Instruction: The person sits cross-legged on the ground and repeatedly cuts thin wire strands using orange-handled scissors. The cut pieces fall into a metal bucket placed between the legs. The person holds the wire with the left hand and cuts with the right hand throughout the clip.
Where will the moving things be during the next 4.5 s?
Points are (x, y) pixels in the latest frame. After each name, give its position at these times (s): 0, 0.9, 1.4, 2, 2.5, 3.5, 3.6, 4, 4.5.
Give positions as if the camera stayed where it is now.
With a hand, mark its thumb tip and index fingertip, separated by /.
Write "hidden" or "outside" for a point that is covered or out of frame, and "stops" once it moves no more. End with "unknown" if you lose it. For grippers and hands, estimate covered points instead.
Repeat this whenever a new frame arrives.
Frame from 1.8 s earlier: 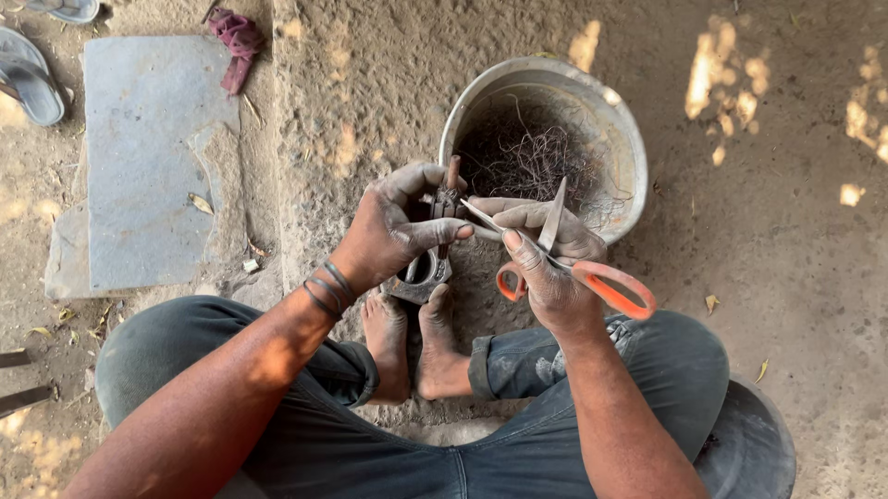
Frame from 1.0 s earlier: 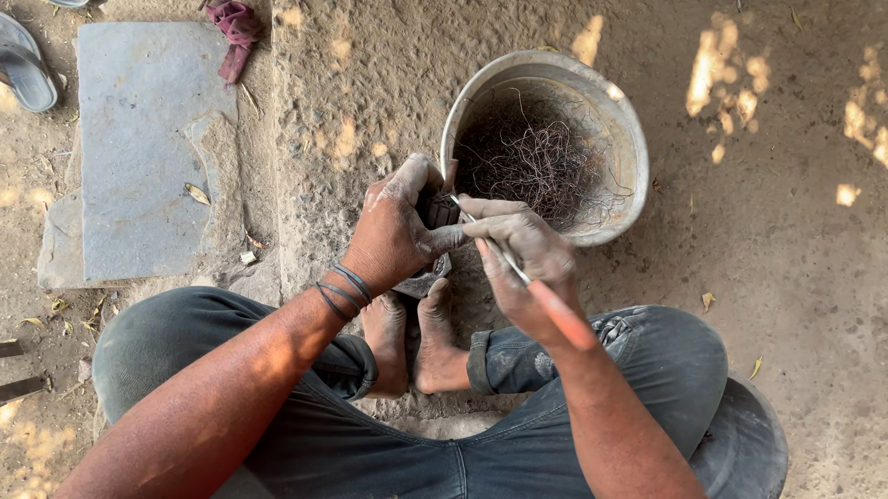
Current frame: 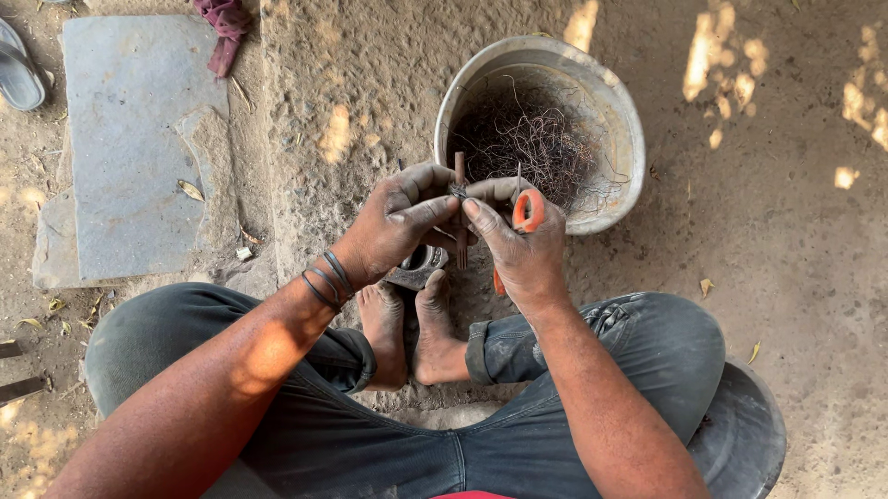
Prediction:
orange-handled scissors: (520, 222) (473, 238) (533, 231) (550, 205) (464, 245) (651, 204) (671, 195) (674, 207) (730, 203)
small motor armature with shaft: (459, 205) (417, 180) (413, 174) (397, 165) (409, 188) (366, 135) (381, 146) (273, 105) (299, 107)
left hand: (450, 199)/(465, 187) (448, 175)/(426, 168) (450, 178)/(425, 163) (381, 123)/(411, 149) (416, 148)/(411, 166) (411, 129)/(373, 124) (389, 110)/(398, 135) (292, 55)/(269, 81) (268, 53)/(324, 80)
right hand: (472, 206)/(475, 200) (434, 254)/(443, 235) (502, 211)/(508, 213) (530, 191)/(544, 174) (442, 229)/(447, 223) (607, 176)/(603, 177) (636, 157)/(632, 161) (629, 184)/(632, 184) (714, 160)/(720, 169)

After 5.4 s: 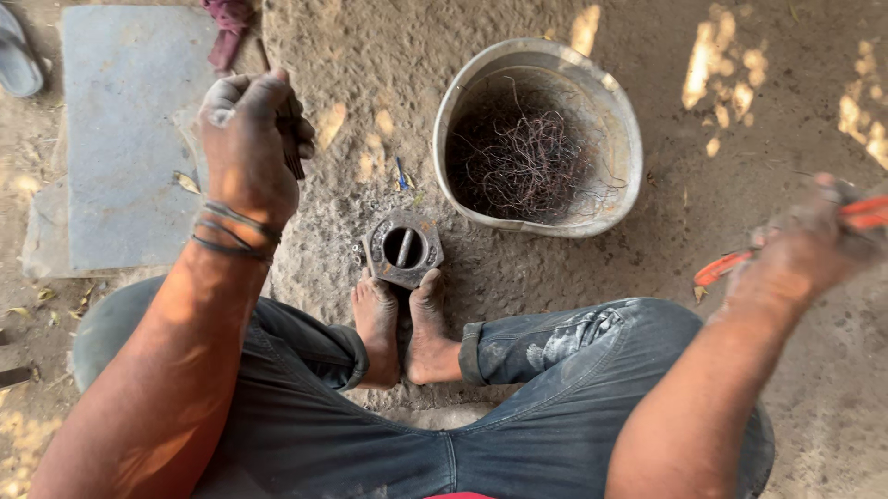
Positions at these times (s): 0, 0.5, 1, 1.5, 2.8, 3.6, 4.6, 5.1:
orange-handled scissors: (805, 236) (596, 145) (525, 169) (605, 209) (568, 226) (564, 222) (524, 209) (553, 209)
small motor armature with shaft: (284, 118) (367, 130) (390, 133) (427, 162) (459, 191) (436, 183) (456, 208) (416, 183)
left hand: (275, 71)/(277, 83) (388, 117)/(373, 119) (390, 132)/(391, 112) (433, 183)/(441, 140) (461, 218)/(459, 168) (461, 211)/(436, 157) (451, 213)/(464, 179) (438, 172)/(419, 164)
right hand: (823, 193)/(819, 193) (590, 109)/(593, 121) (499, 173)/(510, 169) (563, 179)/(548, 172) (514, 196)/(509, 188) (517, 167)/(520, 166) (479, 190)/(483, 193) (518, 182)/(518, 190)

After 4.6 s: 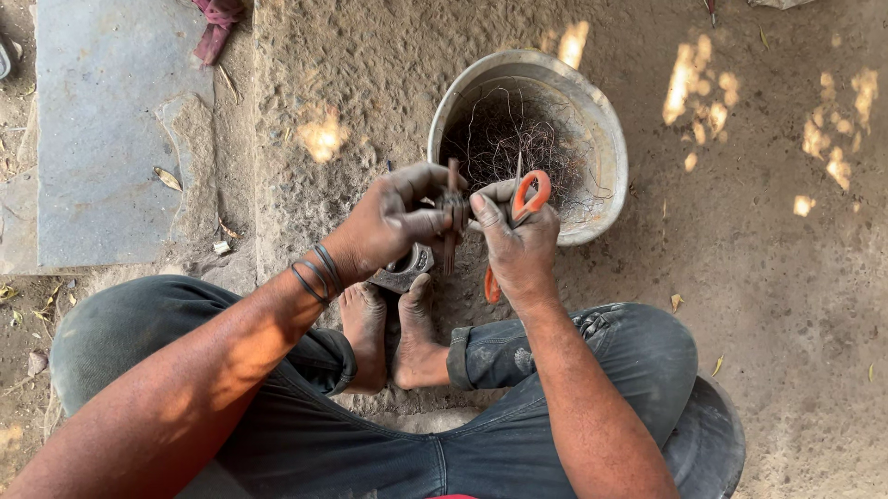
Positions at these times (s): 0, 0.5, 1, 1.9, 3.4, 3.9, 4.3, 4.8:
orange-handled scissors: (519, 216) (549, 217) (560, 213) (479, 235) (493, 231) (480, 229) (520, 232) (513, 213)
small motor armature with shaft: (452, 213) (413, 188) (389, 151) (421, 196) (424, 195) (423, 189) (428, 177) (395, 173)
left hand: (448, 218)/(461, 185) (436, 178)/(416, 169) (368, 124)/(373, 132) (408, 165)/(433, 179) (410, 160)/(444, 183) (416, 176)/(440, 156) (436, 185)/(440, 159) (377, 149)/(425, 145)
right hand: (476, 197)/(479, 199) (516, 190)/(515, 198) (534, 184)/(530, 194) (436, 222)/(454, 213) (450, 214)/(459, 196) (439, 236)/(436, 224) (481, 235)/(471, 235) (502, 209)/(510, 213)

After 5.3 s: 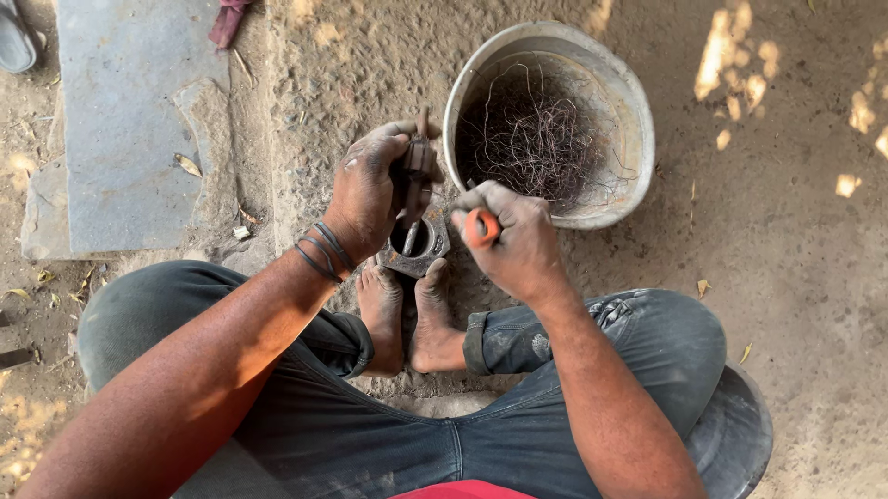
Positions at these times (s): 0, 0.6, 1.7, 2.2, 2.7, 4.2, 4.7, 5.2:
orange-handled scissors: (480, 225) (597, 192) (593, 182) (500, 209) (497, 231) (710, 193) (680, 206) (580, 232)
small motor armature with shaft: (419, 162) (442, 168) (436, 170) (420, 174) (419, 172) (403, 147) (435, 155) (445, 165)
left hand: (396, 141)/(436, 131) (460, 167)/(459, 144) (438, 150)/(456, 148) (404, 146)/(442, 155) (400, 143)/(438, 155) (377, 123)/(416, 128) (426, 172)/(450, 137) (447, 194)/(464, 141)
right hand: (455, 216)/(462, 210) (563, 161)/(562, 170) (553, 158)/(560, 172) (472, 188)/(479, 161) (469, 191)/(476, 195) (720, 131)/(714, 147) (657, 152)/(646, 147) (519, 184)/(508, 177)

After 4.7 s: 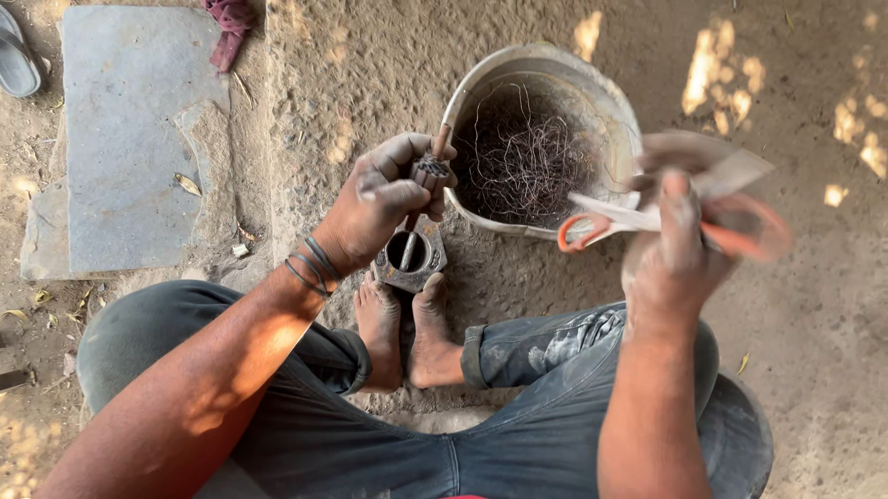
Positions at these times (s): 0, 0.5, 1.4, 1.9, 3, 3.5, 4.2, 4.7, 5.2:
orange-handled scissors: (666, 219) (571, 245) (543, 266) (536, 269) (510, 220) (526, 210) (587, 202) (506, 212) (477, 227)
small motor armature with shaft: (430, 173) (439, 183) (443, 195) (447, 197) (456, 212) (436, 176) (420, 175) (433, 184) (412, 161)
left hand: (421, 189)/(444, 156) (442, 210)/(458, 160) (456, 217)/(465, 166) (462, 219)/(463, 165) (451, 202)/(485, 187) (443, 150)/(446, 136) (414, 140)/(447, 149) (441, 174)/(449, 174) (427, 151)/(427, 135)
right hand: (643, 168)/(632, 163) (511, 200)/(500, 194) (480, 227)/(476, 204) (488, 211)/(492, 214) (480, 203)/(485, 211) (500, 198)/(509, 204) (561, 170)/(561, 180) (492, 203)/(494, 179) (461, 222)/(468, 221)

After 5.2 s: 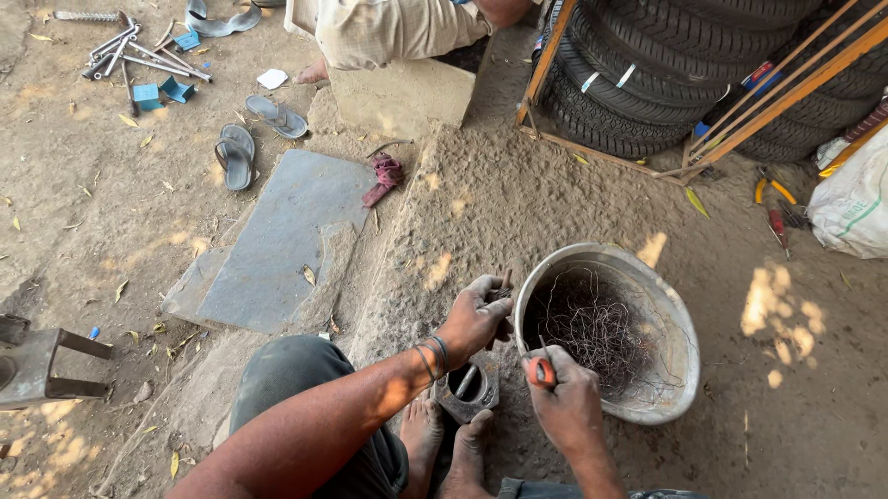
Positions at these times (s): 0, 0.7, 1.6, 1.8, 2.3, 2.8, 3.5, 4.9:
orange-handled scissors: (540, 371) (645, 369) (546, 380) (630, 369) (605, 362) (534, 366) (566, 370) (547, 366)
small motor armature with shaft: (499, 302) (503, 316) (497, 298) (511, 317) (464, 289) (510, 309) (499, 299) (499, 329)
left hand: (514, 298)/(516, 286) (513, 285)/(529, 307) (517, 299)/(517, 289) (519, 311)/(529, 314) (472, 257)/(474, 258) (530, 307)/(530, 289) (526, 297)/(528, 290) (515, 303)/(527, 322)
right hand: (526, 362)/(532, 364) (615, 352)/(618, 357) (533, 357)/(533, 357) (600, 346)/(599, 351) (579, 354)/(579, 358) (524, 360)/(523, 355) (547, 350)/(547, 347) (539, 353)/(544, 341)

